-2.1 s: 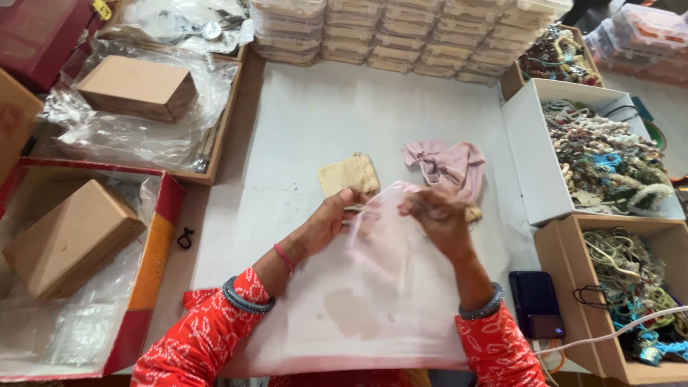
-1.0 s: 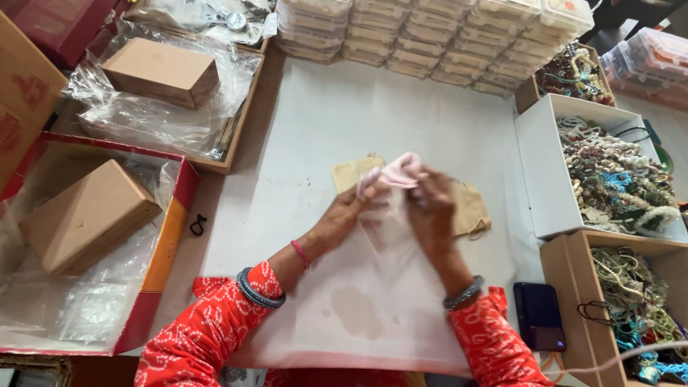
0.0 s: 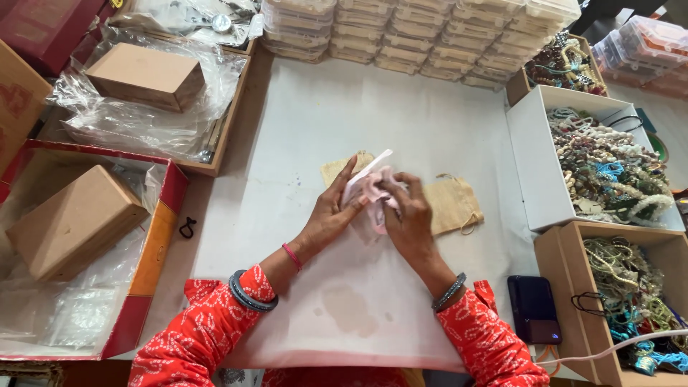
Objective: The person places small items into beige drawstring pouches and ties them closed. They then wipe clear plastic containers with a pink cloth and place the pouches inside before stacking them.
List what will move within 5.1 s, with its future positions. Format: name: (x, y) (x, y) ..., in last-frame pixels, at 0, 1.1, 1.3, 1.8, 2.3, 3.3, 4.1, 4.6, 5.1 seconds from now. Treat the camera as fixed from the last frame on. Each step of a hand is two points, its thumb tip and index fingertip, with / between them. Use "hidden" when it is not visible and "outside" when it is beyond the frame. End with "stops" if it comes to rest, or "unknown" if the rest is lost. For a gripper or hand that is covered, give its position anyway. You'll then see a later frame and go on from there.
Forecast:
clear plastic container with red sticker: (369, 199) (378, 196) (376, 197) (374, 203) (359, 196) (373, 201) (331, 177) (342, 184) (369, 215)
pink cloth: (378, 193) (371, 218) (367, 229) (366, 237) (359, 242) (367, 234) (363, 214) (391, 189) (369, 234)
left hand: (364, 194)/(358, 157) (366, 202)/(373, 172) (365, 205)/(370, 167) (364, 208)/(369, 176) (354, 188)/(359, 171) (363, 203)/(369, 177) (295, 159)/(321, 154) (311, 158)/(340, 158) (357, 185)/(374, 172)
right hand: (389, 203)/(383, 181) (369, 213)/(378, 194) (367, 221)/(370, 210) (364, 241)/(363, 228) (358, 239)/(351, 225) (364, 232)/(364, 218) (363, 224)/(360, 207) (388, 196)/(380, 176) (368, 233)/(356, 205)

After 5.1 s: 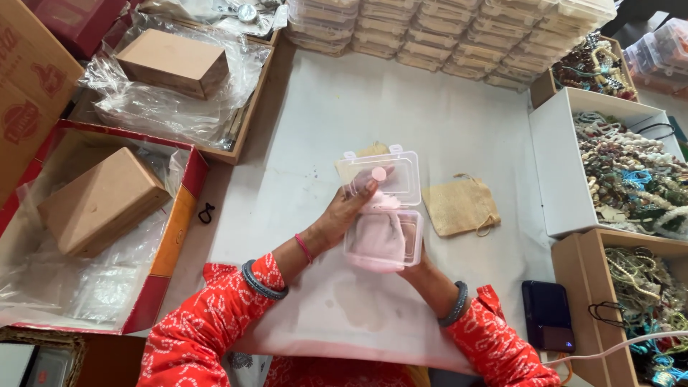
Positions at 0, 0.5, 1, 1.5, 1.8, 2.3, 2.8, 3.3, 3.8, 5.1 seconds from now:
clear plastic container with red sticker: (383, 212) (366, 191) (369, 190) (373, 180) (375, 190) (382, 186) (380, 204) (368, 205) (344, 153) (378, 162)
pink cloth: (382, 231) (405, 204) (415, 190) (367, 213) (365, 220) (388, 208) (430, 176) (392, 182) (479, 123) (465, 130)
beige drawstring pouch: (361, 164) (361, 164) (361, 164) (361, 164) (361, 164) (361, 164) (361, 164) (361, 164) (361, 164) (371, 193)
left hand: (372, 181)/(389, 169) (352, 167)/(374, 167) (353, 178)/(366, 172) (352, 190)/(368, 190) (352, 184)/(376, 188) (366, 192)/(377, 191) (362, 207)/(368, 171) (368, 211)/(365, 160) (327, 146)/(337, 145) (353, 161)/(344, 136)
right hand: (381, 230)/(370, 202) (420, 193)/(409, 176) (397, 199)/(417, 177) (368, 228)/(364, 220) (366, 234)/(361, 228) (395, 213)/(390, 202) (428, 187)/(424, 177) (376, 206)/(377, 191) (455, 148)/(473, 122) (392, 185)/(405, 177)

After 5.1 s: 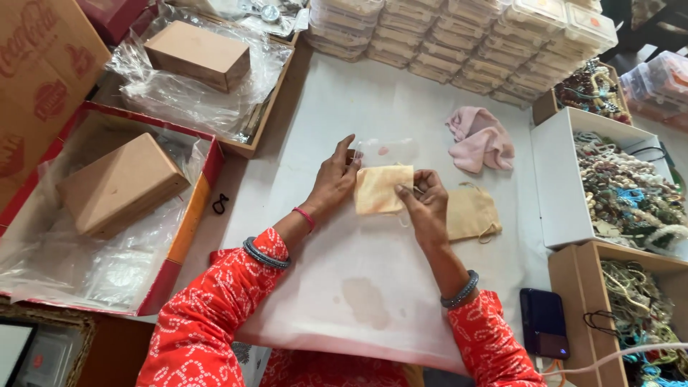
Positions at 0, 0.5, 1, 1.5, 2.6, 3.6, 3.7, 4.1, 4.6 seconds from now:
clear plastic container with red sticker: (385, 161) (383, 168) (382, 170) (380, 169) (386, 175) (384, 179) (384, 179) (390, 188) (387, 188)
left hand: (360, 159)/(353, 134) (366, 187)/(364, 169) (379, 208)/(376, 192) (377, 208)/(378, 188) (382, 219)/(374, 207) (363, 174)/(351, 151) (363, 171)/(349, 140) (370, 193)/(374, 183) (372, 209)/(372, 187)
right hand: (398, 185)/(411, 178) (397, 182)/(410, 178) (388, 190)/(399, 182) (386, 191)/(382, 183) (414, 190)/(411, 183) (417, 179)/(425, 153) (420, 176)/(429, 148) (412, 184)/(408, 170) (406, 189)/(404, 172)

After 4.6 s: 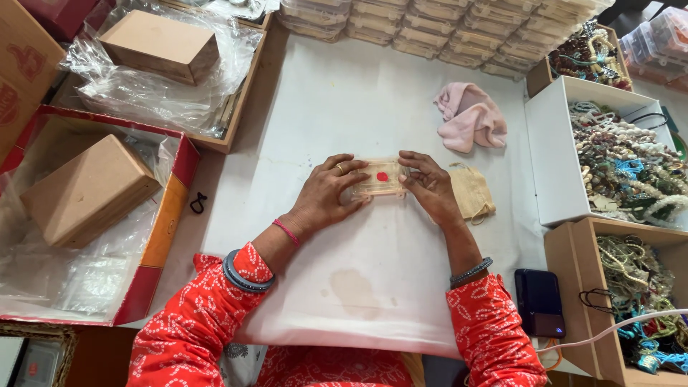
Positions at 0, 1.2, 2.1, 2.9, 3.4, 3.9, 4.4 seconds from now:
clear plastic container with red sticker: (381, 178) (381, 179) (380, 184) (375, 175) (460, 72) outside outside
beige drawstring pouch: (381, 180) (382, 180) (381, 185) (376, 175) (460, 74) outside outside
left hand: (366, 200)/(366, 178) (365, 204)/(359, 158) (368, 207)/(361, 162) (365, 202)/(354, 152) (351, 186)/(342, 149) (354, 195)/(353, 166) (356, 194)/(356, 172)
right hand: (402, 178)/(399, 160) (399, 178)/(403, 156) (383, 207)/(396, 164) (399, 177)/(395, 170) (494, 87)/(485, 94) outside outside

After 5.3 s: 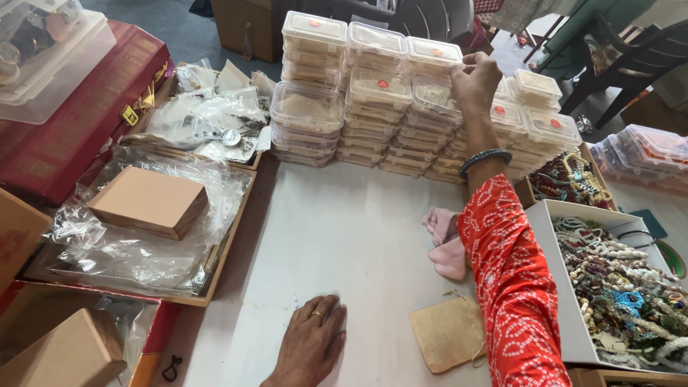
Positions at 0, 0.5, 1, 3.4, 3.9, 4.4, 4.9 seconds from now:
right hand: (455, 63)/(461, 60) (464, 72)/(473, 63) (493, 200)/(490, 195) (348, 314)/(348, 292) (347, 316)/(348, 294) (347, 316)/(348, 295) (373, 325)/(371, 303)

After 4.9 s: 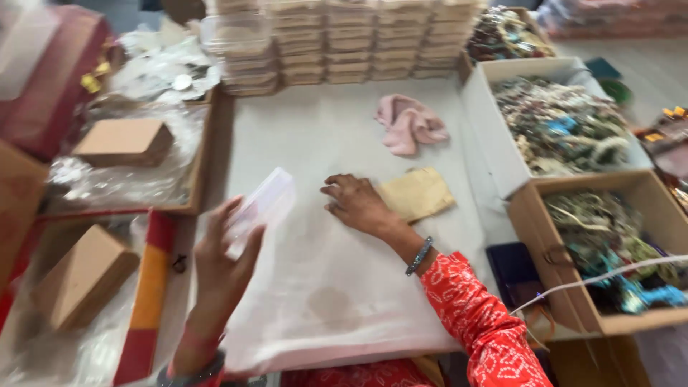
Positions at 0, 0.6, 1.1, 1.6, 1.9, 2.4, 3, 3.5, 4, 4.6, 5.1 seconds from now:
pink cloth: (410, 124) (407, 121) (351, 149) (346, 163) (336, 170) (379, 149) stops
clear plastic container with red sticker: (261, 206) (341, 186) (337, 186) (331, 192) (330, 200) (337, 181) (336, 193) (333, 193) (321, 184) (343, 214) (327, 199)
left hand: (261, 229)/(240, 198) (344, 229)/(316, 174) (338, 217)/(306, 165) (335, 216)/(300, 163) (330, 213)/(301, 161) (326, 214)/(318, 165) (328, 199)/(319, 174) (332, 200)/(323, 176) (278, 177)/(296, 165) (278, 177)/(288, 162) (290, 179)/(309, 175)
right hand: (329, 208)/(325, 192) (399, 139)/(419, 95) (357, 160)/(360, 140) (345, 185)/(343, 166) (335, 199)/(327, 180) (342, 174)/(355, 148) (330, 200)/(331, 163) (333, 191)/(337, 165) (353, 168)/(345, 166) (355, 173)/(348, 161) (372, 152)/(377, 143)

